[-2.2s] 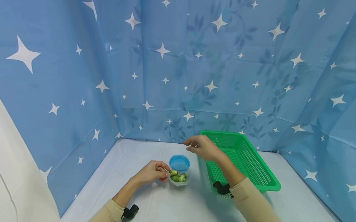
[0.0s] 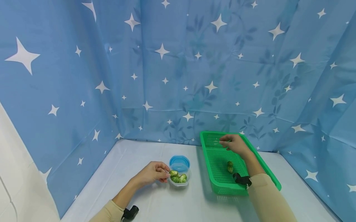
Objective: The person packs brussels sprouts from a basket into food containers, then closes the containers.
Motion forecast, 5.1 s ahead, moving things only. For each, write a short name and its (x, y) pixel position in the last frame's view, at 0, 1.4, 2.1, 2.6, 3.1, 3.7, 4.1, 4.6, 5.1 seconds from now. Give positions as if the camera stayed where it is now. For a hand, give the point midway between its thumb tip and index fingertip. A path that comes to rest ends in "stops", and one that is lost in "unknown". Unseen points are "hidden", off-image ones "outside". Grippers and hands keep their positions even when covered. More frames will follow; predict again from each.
round green brussels sprout: (230, 164) (230, 164) (230, 164) (230, 163) (229, 164) (227, 164) (226, 163) (226, 163) (223, 159)
right hand: (223, 141) (230, 153) (231, 157) (232, 161) (232, 162) (230, 162) (231, 161) (230, 160) (228, 158)

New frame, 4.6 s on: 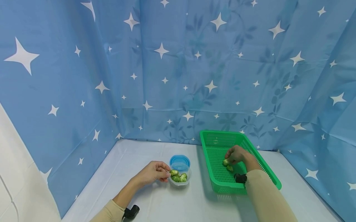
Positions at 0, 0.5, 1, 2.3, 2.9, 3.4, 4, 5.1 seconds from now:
round green brussels sprout: (226, 162) (223, 158) (219, 152) (201, 134) (193, 133) (188, 140) (186, 146) (181, 156)
right hand: (230, 160) (228, 157) (223, 152) (207, 136) (198, 136) (194, 142) (192, 150) (187, 160)

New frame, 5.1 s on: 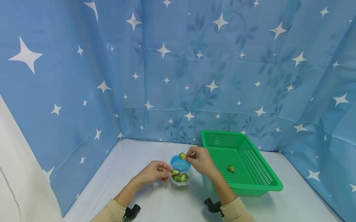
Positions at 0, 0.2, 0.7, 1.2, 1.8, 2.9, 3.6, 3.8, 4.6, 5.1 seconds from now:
round green brussels sprout: (182, 156) (181, 158) (178, 162) (177, 164) (176, 166) stops
right hand: (188, 160) (187, 161) (184, 165) (183, 167) (181, 166) stops

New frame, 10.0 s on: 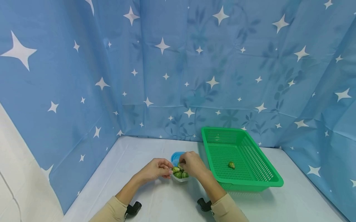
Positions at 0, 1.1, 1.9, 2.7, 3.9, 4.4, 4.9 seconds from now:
right hand: (182, 165) (185, 151) (199, 134) (219, 130) (226, 137) (227, 144) (229, 150)

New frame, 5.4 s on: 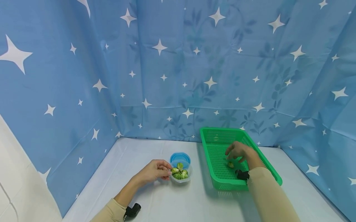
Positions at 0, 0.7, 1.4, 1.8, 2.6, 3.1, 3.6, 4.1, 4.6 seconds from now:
tapered green brussels sprout: (231, 165) (231, 165) (230, 165) (230, 165) (225, 156) (218, 146) (210, 137) (201, 135) (195, 136)
right hand: (230, 158) (232, 162) (233, 164) (233, 164) (226, 156) (219, 145) (210, 137) (202, 135) (196, 138)

